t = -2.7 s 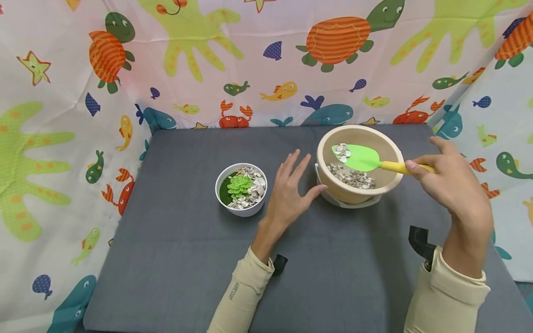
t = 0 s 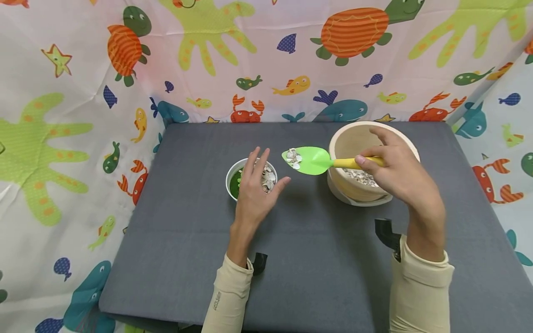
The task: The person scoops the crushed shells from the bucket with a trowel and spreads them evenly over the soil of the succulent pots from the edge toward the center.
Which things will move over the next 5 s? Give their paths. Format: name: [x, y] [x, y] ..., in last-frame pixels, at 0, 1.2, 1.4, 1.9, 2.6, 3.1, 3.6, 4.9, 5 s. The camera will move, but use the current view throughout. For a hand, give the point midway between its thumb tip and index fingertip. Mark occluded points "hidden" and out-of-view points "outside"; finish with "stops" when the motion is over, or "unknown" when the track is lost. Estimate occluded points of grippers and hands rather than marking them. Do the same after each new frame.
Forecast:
green trowel with yellow handle: [326, 162] [288, 171] [279, 174] [264, 180] [257, 174] [304, 155] [376, 147] [365, 169] [365, 169]
left hand: [281, 165] [256, 175] [253, 178] [250, 182] [245, 182] [248, 181] [268, 172] [316, 173] [320, 172]
right hand: [356, 161] [313, 166] [303, 169] [284, 176] [280, 176] [332, 158] [407, 154] [379, 174] [380, 174]

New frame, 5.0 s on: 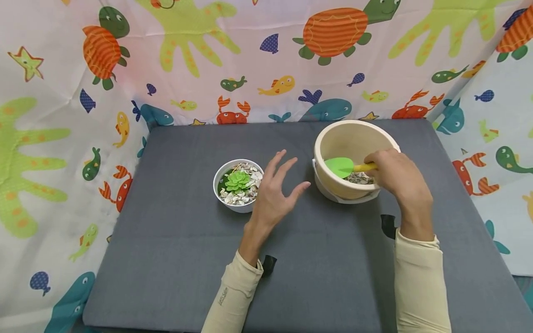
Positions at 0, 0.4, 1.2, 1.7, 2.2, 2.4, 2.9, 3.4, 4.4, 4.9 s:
green trowel with yellow handle: [350, 167] [358, 156] [355, 160] [351, 166] [354, 167] [358, 165] [367, 157] [370, 152] [329, 154] [310, 156]
left hand: [305, 172] [328, 165] [334, 168] [335, 168] [335, 168] [334, 168] [334, 168] [323, 164] [282, 161] [260, 162]
right hand: [364, 171] [377, 161] [370, 159] [365, 163] [373, 163] [379, 160] [392, 156] [397, 150] [356, 150] [336, 151]

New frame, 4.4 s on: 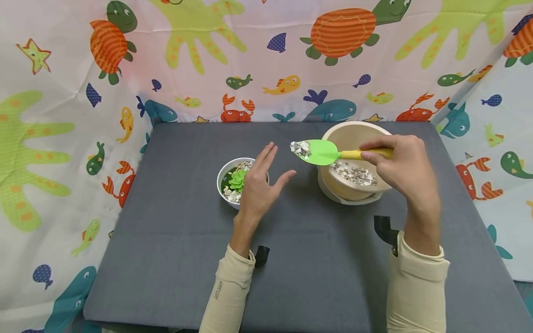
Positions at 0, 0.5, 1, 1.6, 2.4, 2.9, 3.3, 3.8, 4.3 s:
green trowel with yellow handle: [335, 154] [316, 156] [297, 158] [273, 163] [250, 169] [244, 168] [268, 155] [296, 150] [376, 144]
left hand: [287, 160] [265, 160] [250, 164] [237, 171] [234, 179] [231, 178] [232, 179] [240, 181] [264, 169]
right hand: [362, 151] [343, 152] [321, 152] [295, 158] [263, 166] [260, 164] [288, 154] [320, 149] [401, 144]

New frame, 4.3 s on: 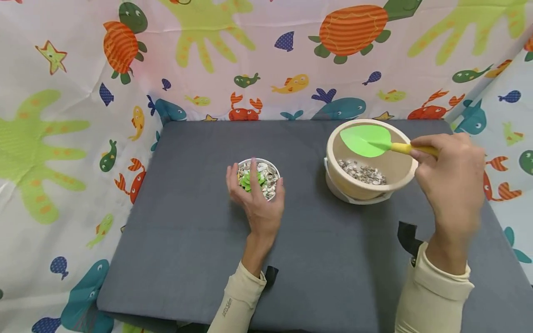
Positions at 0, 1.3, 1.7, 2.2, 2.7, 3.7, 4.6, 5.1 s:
green trowel with yellow handle: [385, 144] [377, 161] [364, 163] [367, 167] [375, 162] [384, 155] [354, 156] [335, 157]
left hand: [271, 169] [346, 170] [346, 170] [345, 170] [345, 170] [340, 168] [309, 159] [295, 158]
right hand: [411, 144] [389, 160] [380, 160] [389, 161] [408, 158] [424, 154] [391, 152] [368, 152]

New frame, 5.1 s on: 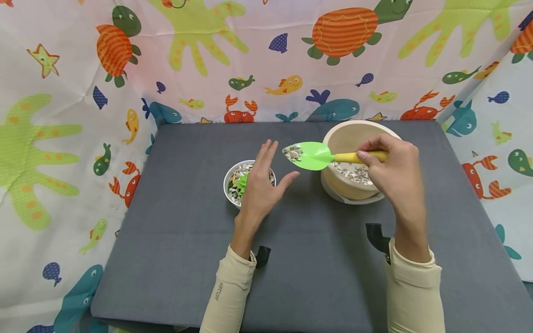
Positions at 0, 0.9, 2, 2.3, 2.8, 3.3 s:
green trowel with yellow handle: [328, 157] [302, 159] [262, 171] [256, 171] [260, 167] [339, 138]
left hand: [289, 159] [264, 164] [242, 178] [241, 178] [242, 178] [245, 174]
right hand: [361, 151] [329, 151] [279, 164] [273, 165] [278, 164] [369, 137]

